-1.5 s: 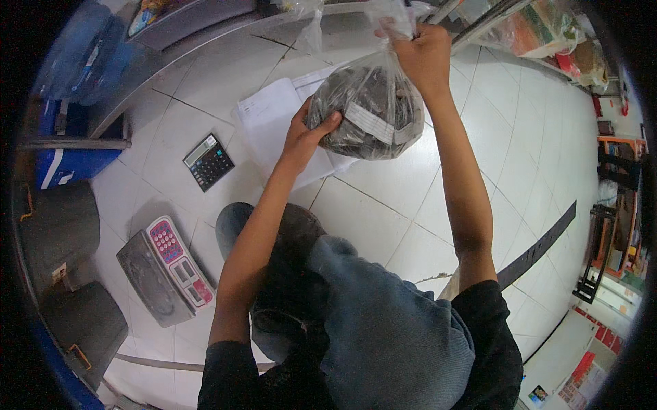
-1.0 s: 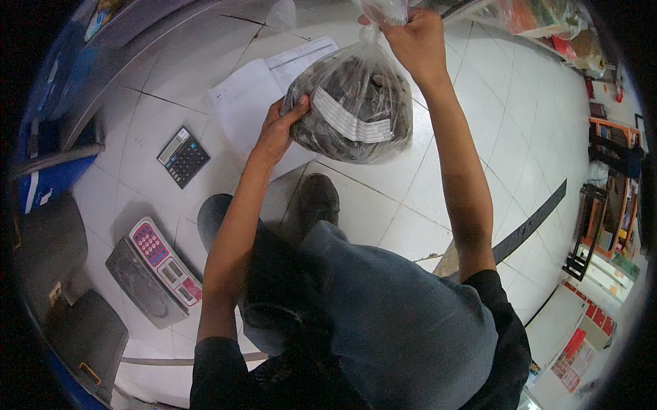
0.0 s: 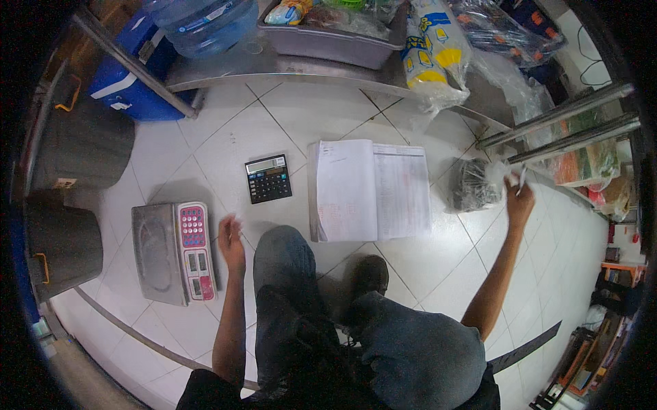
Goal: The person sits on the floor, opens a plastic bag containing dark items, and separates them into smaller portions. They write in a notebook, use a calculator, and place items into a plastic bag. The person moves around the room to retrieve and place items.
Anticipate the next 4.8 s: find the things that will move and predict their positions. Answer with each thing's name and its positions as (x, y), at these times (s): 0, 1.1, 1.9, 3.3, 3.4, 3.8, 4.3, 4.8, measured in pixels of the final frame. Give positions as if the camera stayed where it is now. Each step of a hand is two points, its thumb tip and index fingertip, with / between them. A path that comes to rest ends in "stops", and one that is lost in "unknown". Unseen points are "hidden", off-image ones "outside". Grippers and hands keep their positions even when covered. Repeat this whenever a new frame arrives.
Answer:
small knotted plastic bag of dark items: hidden (407, 2) (479, 178) (417, 214) (417, 214) (410, 214) (425, 219) (462, 224)
clear outer plastic bag: hidden (406, 0) (484, 173) (410, 211) (409, 210) (406, 202) (425, 205) (409, 232)
white pen with black tip: (520, 180) outside (564, 232) (465, 243) (483, 244) stops
left hand: (236, 222)/(234, 216) (250, 265)/(239, 259) (235, 224)/(236, 227) (397, 227)/(391, 218) (393, 205)/(383, 187) (388, 208)/(383, 181) (404, 205)/(404, 195) (413, 252)/(414, 226)
right hand: (509, 178)/(514, 173) outside (518, 195)/(527, 176) (447, 243)/(453, 240) (457, 227)/(459, 222) (404, 213)/(404, 201) (436, 226)/(441, 215) (482, 218)/(481, 216)

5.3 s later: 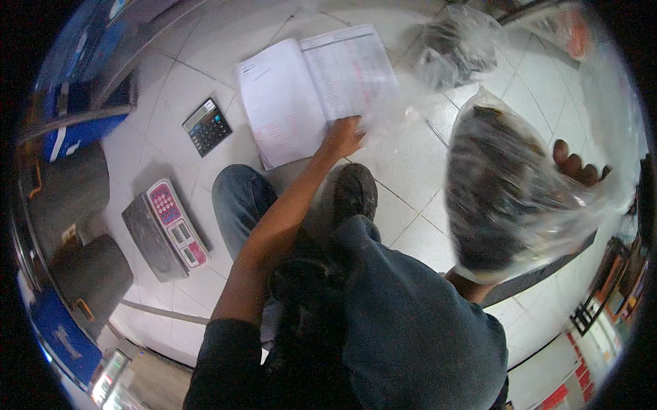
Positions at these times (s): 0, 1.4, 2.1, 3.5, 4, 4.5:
small knotted plastic bag of dark items: (508, 195) (389, 118) (380, 118) (364, 139) (389, 131) (381, 132)
clear outer plastic bag: (392, 121) (361, 61) stops
left hand: (363, 132)/(361, 118) (387, 105)/(392, 85) (379, 113)/(381, 92) (353, 122)/(352, 111) (379, 135)/(376, 128) (379, 111)/(375, 103)
right hand: (551, 150)/(548, 135) (394, 96)/(401, 91) (384, 93)/(390, 88) (369, 115)/(374, 107) (373, 121)/(384, 121) (386, 108)/(389, 102)

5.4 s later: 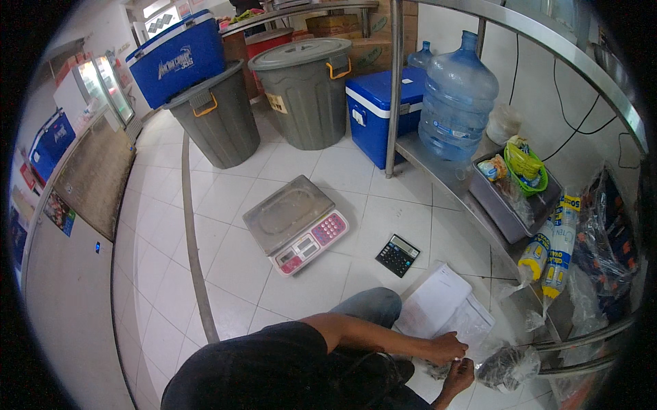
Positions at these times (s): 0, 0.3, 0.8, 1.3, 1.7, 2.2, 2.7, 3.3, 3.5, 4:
left hand: (448, 361)/(452, 358) (453, 367)/(458, 362) (445, 363)/(446, 359) (449, 367)/(449, 363) (442, 366)/(442, 361) (439, 370)/(442, 366) (442, 364)/(441, 361) (435, 355)/(440, 353) (438, 354)/(439, 351) (436, 349)/(443, 345)
right hand: (459, 359)/(462, 362) (463, 362)/(463, 362) (454, 359)/(459, 361) (455, 361)/(460, 362) (455, 362)/(455, 365) (448, 364)/(451, 365) (451, 360)/(454, 362) (437, 363)/(453, 345) (433, 366)/(443, 357) (435, 354)/(430, 354)

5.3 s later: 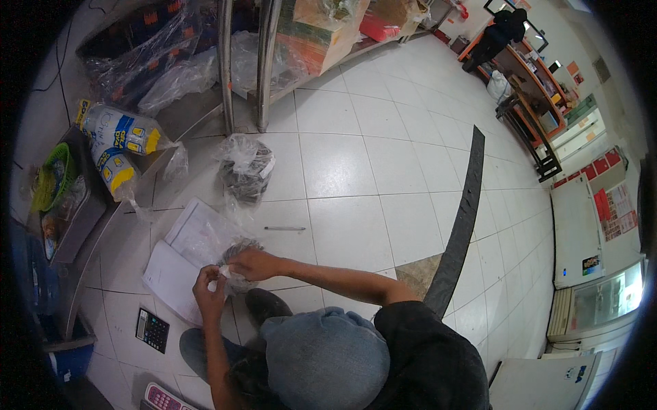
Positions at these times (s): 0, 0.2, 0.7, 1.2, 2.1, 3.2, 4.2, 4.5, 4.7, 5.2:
left hand: (221, 275)/(218, 271) (224, 276)/(220, 268) (225, 272)/(221, 268) (222, 269)/(214, 261) (224, 270)/(216, 263) (225, 263)/(224, 255) (222, 264)/(224, 255) (217, 262)/(221, 249) (217, 259)/(216, 245) (227, 259)/(225, 248)
right hand: (233, 269)/(234, 268) (233, 269)/(237, 270) (235, 266)/(238, 267) (230, 261)/(219, 260) (239, 268)/(230, 268) (234, 267)/(232, 259) (234, 267)/(236, 257) (236, 266)/(238, 258) (236, 264)/(236, 259) (237, 262)/(232, 250)

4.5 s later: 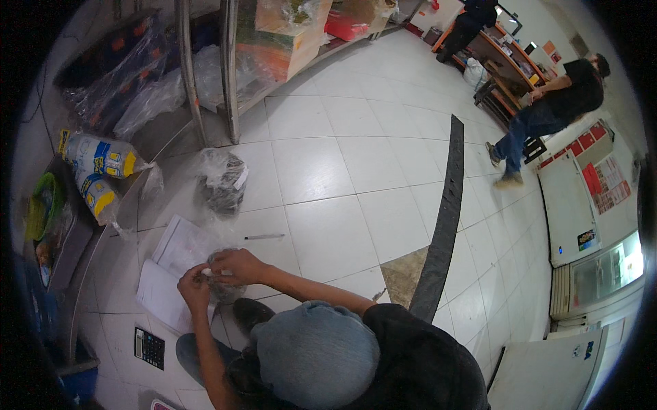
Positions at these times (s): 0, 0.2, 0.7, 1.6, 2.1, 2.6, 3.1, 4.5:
right hand: (219, 281)/(220, 273) (219, 279)/(219, 274) (219, 277)/(214, 266) (210, 275)/(205, 261) stops

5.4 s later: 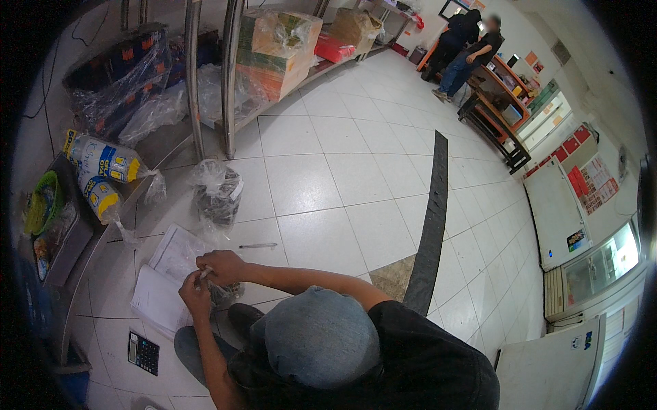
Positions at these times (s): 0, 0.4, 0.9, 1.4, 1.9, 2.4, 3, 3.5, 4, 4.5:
right hand: (212, 277)/(206, 268) (212, 277)/(206, 268) (211, 265)/(207, 260) (211, 260)/(208, 251) (210, 266)/(210, 254) (209, 267)/(210, 255) (208, 267)/(210, 256) (209, 262)/(209, 255) stops

